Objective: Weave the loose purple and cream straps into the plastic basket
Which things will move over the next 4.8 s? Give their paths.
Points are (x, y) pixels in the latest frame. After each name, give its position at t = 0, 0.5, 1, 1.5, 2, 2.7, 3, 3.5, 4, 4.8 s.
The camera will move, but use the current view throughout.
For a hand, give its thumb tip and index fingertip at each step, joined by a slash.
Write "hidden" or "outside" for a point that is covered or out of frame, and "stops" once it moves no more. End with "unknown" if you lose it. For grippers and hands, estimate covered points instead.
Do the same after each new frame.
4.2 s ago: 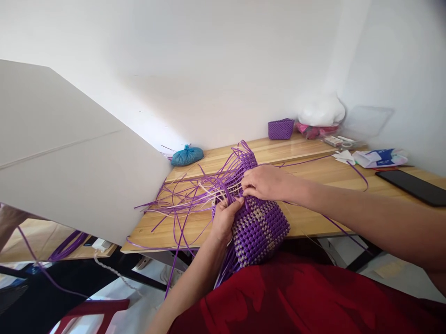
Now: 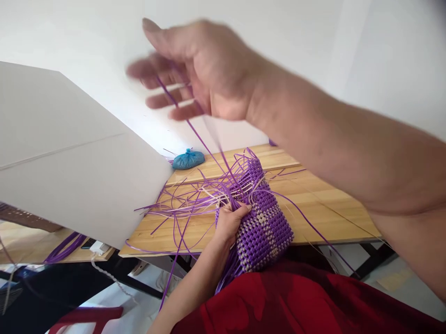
purple and cream woven basket with loose straps: (259, 222) (259, 222) (259, 221) (258, 220) (259, 221) (260, 221) (260, 220) (258, 221) (258, 220) (252, 216)
left hand: (252, 204)/(246, 208) (253, 206)/(248, 204) (254, 208)/(246, 201) (249, 209)/(241, 198) (247, 209)/(244, 201) (248, 207)/(247, 199) (250, 208)/(249, 204) (247, 205)/(245, 202) (246, 206)/(245, 207) (246, 206)/(244, 211)
right hand: (128, 5)/(110, 62) (236, 202)/(239, 201) unknown

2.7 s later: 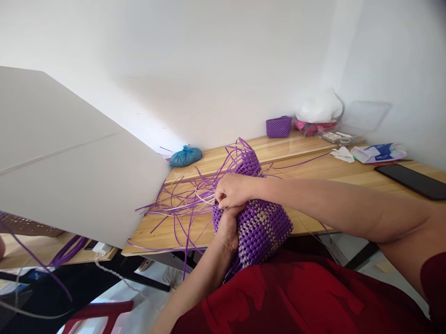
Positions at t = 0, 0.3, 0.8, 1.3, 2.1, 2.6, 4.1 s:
purple and cream woven basket with loose straps: (258, 217) (258, 216) (256, 217) (256, 216) (250, 212) stops
left hand: (246, 204)/(244, 196) (248, 204)/(246, 201) (244, 202)/(242, 198) (244, 202)/(242, 203) (243, 203)/(242, 207) (245, 203)/(243, 207) (245, 205)/(244, 200)
right hand: (223, 205)/(225, 207) (220, 198)/(224, 200) (238, 199)/(245, 203) (246, 202)/(247, 200) (256, 217)/(260, 210) (260, 219)/(268, 231) (255, 143)/(258, 151)

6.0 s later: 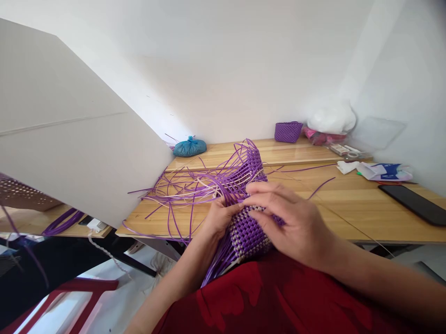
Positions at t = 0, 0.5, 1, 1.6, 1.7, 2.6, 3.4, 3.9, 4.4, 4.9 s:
right hand: (257, 212)/(242, 204) (247, 187)/(248, 190) (243, 188)/(232, 191) (241, 186)/(229, 187) (239, 185)/(230, 187) (250, 199)/(233, 186) (245, 207)/(232, 186) (253, 221)/(238, 190) (252, 198)/(250, 202) (238, 184)/(243, 185)

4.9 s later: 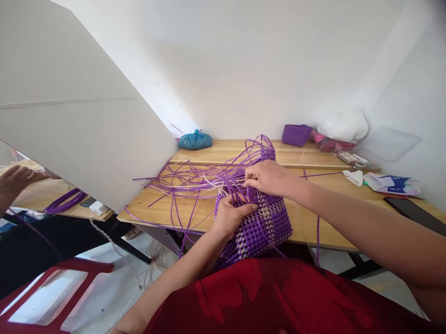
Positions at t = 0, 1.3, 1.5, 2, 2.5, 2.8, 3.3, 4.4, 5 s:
right hand: (245, 181)/(250, 183) (261, 198)/(267, 206) (263, 201)/(270, 209) (264, 201)/(271, 210) (269, 229)/(273, 238) (285, 224)/(274, 221) (278, 228)/(278, 238) (267, 183)/(263, 186) (268, 190)/(272, 191)

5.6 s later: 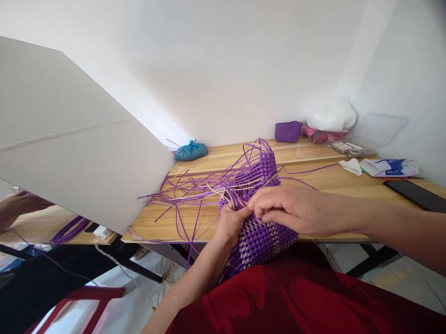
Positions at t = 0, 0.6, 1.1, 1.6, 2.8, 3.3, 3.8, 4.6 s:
purple and cream woven basket with loose straps: (263, 220) (264, 221) (264, 221) (264, 220) (264, 220) (256, 214) (254, 214) (257, 216)
left hand: (258, 207)/(255, 204) (260, 206)/(256, 204) (258, 206)/(253, 206) (258, 207)/(255, 203) (249, 204)/(247, 196) (249, 208)/(247, 207) (245, 206)/(246, 207) (250, 211)/(246, 214)
right hand: (266, 216)/(265, 225) (252, 199)/(244, 200) (211, 179)/(223, 193) (230, 196)/(244, 195) (230, 210)/(235, 209) (258, 223)/(261, 219) (266, 227)/(274, 235) (265, 235)/(274, 250)

